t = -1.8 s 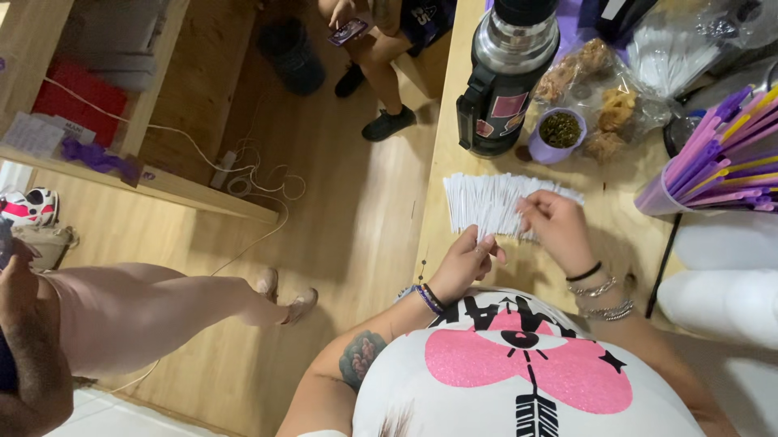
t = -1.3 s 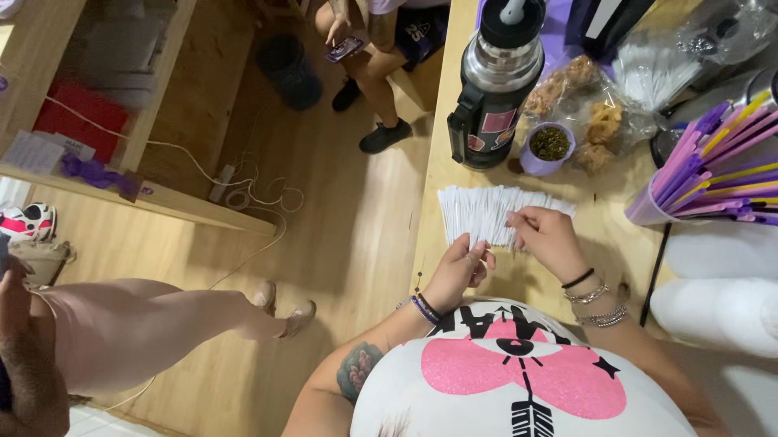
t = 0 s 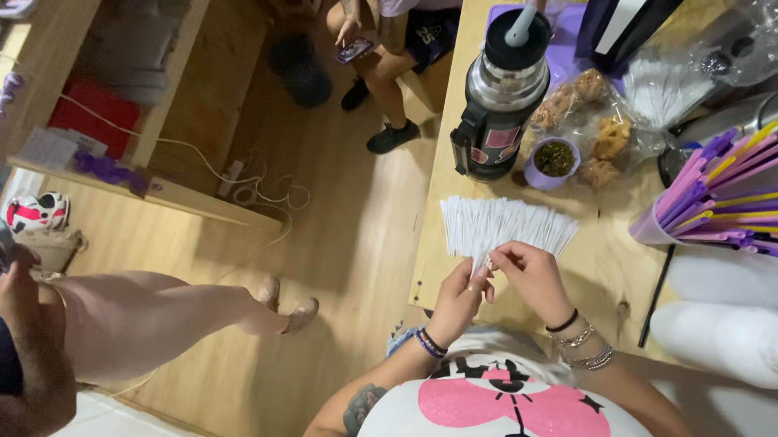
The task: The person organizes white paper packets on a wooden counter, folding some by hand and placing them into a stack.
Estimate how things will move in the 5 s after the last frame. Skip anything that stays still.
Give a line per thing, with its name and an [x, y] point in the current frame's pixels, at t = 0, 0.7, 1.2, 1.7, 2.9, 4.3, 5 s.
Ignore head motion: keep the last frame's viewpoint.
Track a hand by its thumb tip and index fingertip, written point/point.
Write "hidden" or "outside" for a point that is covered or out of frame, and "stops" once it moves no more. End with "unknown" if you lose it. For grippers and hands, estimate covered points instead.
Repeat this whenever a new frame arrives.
bunch of thin white sticks: [478, 261] [431, 258] [455, 260] [475, 260] [484, 261] [292, 251] [498, 260]
left hand: [481, 267]/[490, 275] [427, 270]/[430, 283] [453, 268]/[454, 284] [473, 268]/[472, 285] [485, 272]/[495, 280] [320, 249]/[347, 257] [501, 267]/[506, 283]
right hand: [494, 254]/[491, 263] [521, 231]/[519, 232] [462, 266]/[456, 278] [557, 245]/[558, 254] [528, 240]/[527, 244] [511, 262]/[505, 266] [511, 259]/[506, 269]

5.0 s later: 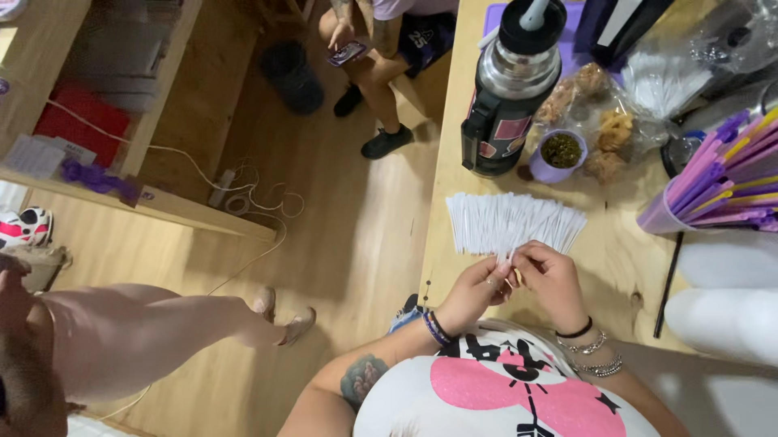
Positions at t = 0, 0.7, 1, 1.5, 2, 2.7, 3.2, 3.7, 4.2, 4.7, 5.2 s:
bunch of thin white sticks: [503, 255] [510, 252] [512, 256] [543, 263] [527, 259] [534, 261] [532, 263] [528, 263] [531, 264] [552, 268] [536, 269]
left hand: [506, 262]/[513, 278] [510, 267]/[518, 282] [511, 269]/[521, 283] [538, 278]/[549, 292] [526, 274]/[538, 288] [531, 273]/[539, 285] [532, 276]/[544, 280] [524, 275]/[522, 277] [531, 272]/[525, 278] [552, 278]/[542, 284] [548, 281]/[536, 283]
right hand: [516, 253]/[511, 265] [531, 252]/[529, 261] [584, 239]/[584, 246] [551, 265]/[546, 271] [572, 250]/[572, 260] [548, 266]/[546, 268] [603, 244]/[594, 258] [540, 266]/[535, 266] [544, 261]/[537, 268] [578, 250]/[573, 260] [557, 256]/[556, 262]

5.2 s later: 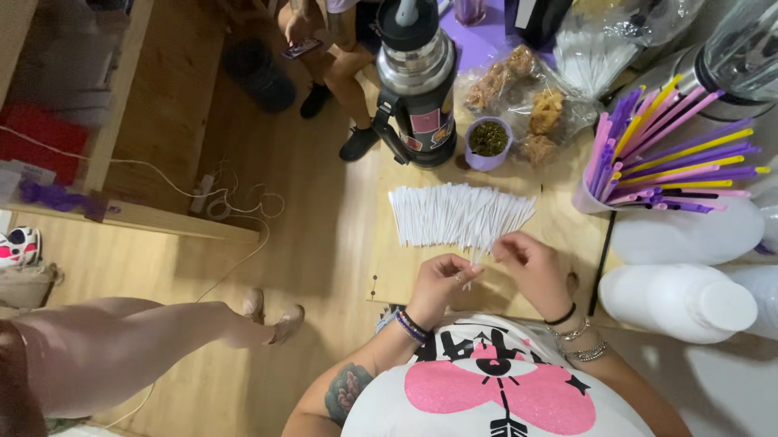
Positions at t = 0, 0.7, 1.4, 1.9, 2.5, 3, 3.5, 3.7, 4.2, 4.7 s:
bunch of thin white sticks: [474, 257] [469, 258] [467, 252] [460, 255] [454, 261] [426, 273] [477, 267] [509, 241] hidden hidden
left hand: [484, 269]/[476, 271] [481, 263]/[474, 263] [474, 266]/[466, 263] [464, 271]/[456, 268] [449, 289]/[441, 283] [417, 302]/[415, 288] [416, 299]/[418, 281] [426, 289]/[422, 281] [525, 166]/[531, 158] [618, 14]/[627, 7]
right hand: [491, 244]/[493, 249] [509, 223]/[516, 235] [492, 236]/[488, 246] [480, 254]/[475, 256] [444, 273]/[444, 274] [418, 282]/[425, 275] [475, 268]/[482, 257] [503, 239]/[516, 228] [510, 264]/[515, 264] [518, 265]/[528, 288]

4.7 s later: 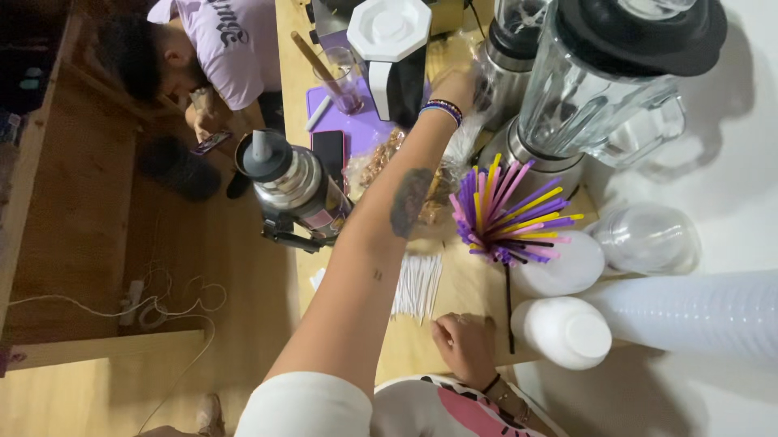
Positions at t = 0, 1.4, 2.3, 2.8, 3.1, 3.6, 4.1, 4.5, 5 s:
small bunch of thin white sticks: hidden hidden [360, 350] [384, 348] [392, 349] [412, 310] hidden hidden hidden
left hand: [464, 89]/[469, 83] [385, 288]/[384, 293] [357, 348]/[353, 340] [377, 339]/[367, 330] [388, 339]/[375, 326] [378, 327]/[377, 320] [416, 207]/[416, 197] [478, 80]/[475, 82] [459, 105]/[453, 92]
right hand: [435, 322]/[448, 342] [444, 322]/[443, 340] [360, 368]/[361, 382] [380, 358]/[378, 371] [387, 355]/[382, 367] [410, 310]/[411, 320] [434, 318]/[442, 320] [438, 331]/[445, 341] [441, 327]/[454, 342]

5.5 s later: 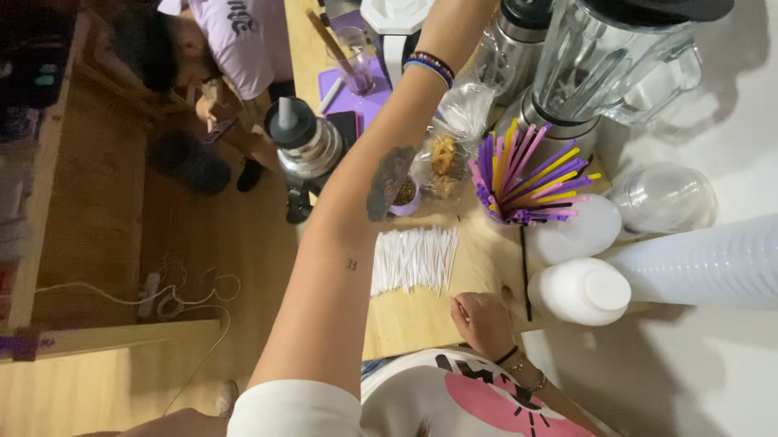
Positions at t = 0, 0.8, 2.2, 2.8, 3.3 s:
bunch of thin white sticks: hidden [390, 331] [386, 308] [388, 302] [380, 305]
left hand: [470, 31]/[489, 20] [396, 316]/[396, 286] [386, 318]/[396, 319] [390, 312]/[398, 312] [384, 313]/[392, 316]
right hand: [453, 302]/[464, 313] [389, 342]/[387, 351] [388, 315]/[391, 317] [425, 261]/[426, 266] [388, 309]/[389, 308]

